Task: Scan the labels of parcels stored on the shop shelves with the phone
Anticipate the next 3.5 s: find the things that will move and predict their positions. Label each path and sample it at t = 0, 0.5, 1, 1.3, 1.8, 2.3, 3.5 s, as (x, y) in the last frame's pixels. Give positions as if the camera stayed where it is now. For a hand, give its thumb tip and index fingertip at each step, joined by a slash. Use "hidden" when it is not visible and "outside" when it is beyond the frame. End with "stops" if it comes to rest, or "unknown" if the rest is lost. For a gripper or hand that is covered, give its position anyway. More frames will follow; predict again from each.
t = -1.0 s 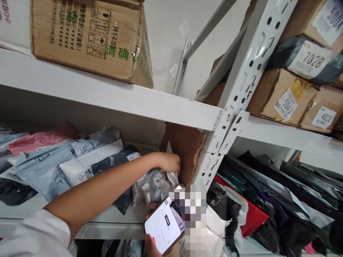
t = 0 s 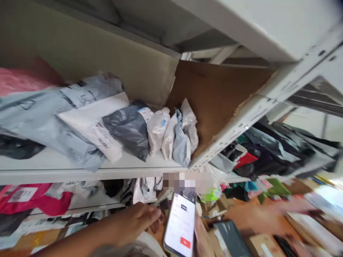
smartphone with lit screen: (181, 222) (185, 228) (197, 235) (197, 236) (196, 238) (194, 239) (156, 227)
left hand: (162, 211)/(165, 232) (184, 212)/(189, 225) (194, 217)/(202, 244) (194, 219)/(203, 245) (183, 250)/(196, 226) (179, 243)/(195, 225) (136, 188)/(133, 187)
right hand: (191, 220)/(187, 206) (188, 227)/(192, 215) (207, 244)/(207, 228) (204, 244)/(206, 227) outside/(208, 227) (200, 242)/(203, 226) (166, 219)/(160, 214)

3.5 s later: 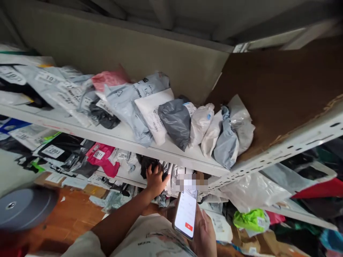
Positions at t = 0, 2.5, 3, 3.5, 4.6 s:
smartphone with lit screen: (186, 212) (162, 164) (166, 168) (171, 172) (157, 179)
right hand: (198, 209)/(191, 204) (161, 160)/(162, 155) unknown

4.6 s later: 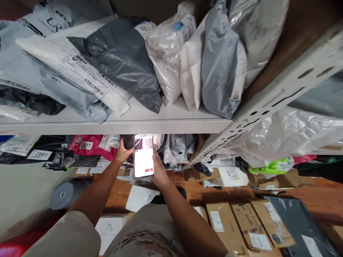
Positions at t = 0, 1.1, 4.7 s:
left hand: (136, 147)/(128, 137) (137, 147)/(129, 137) (150, 133)/(150, 130)
right hand: (153, 152)/(148, 149) (156, 150)/(150, 145) (138, 158)/(145, 148)

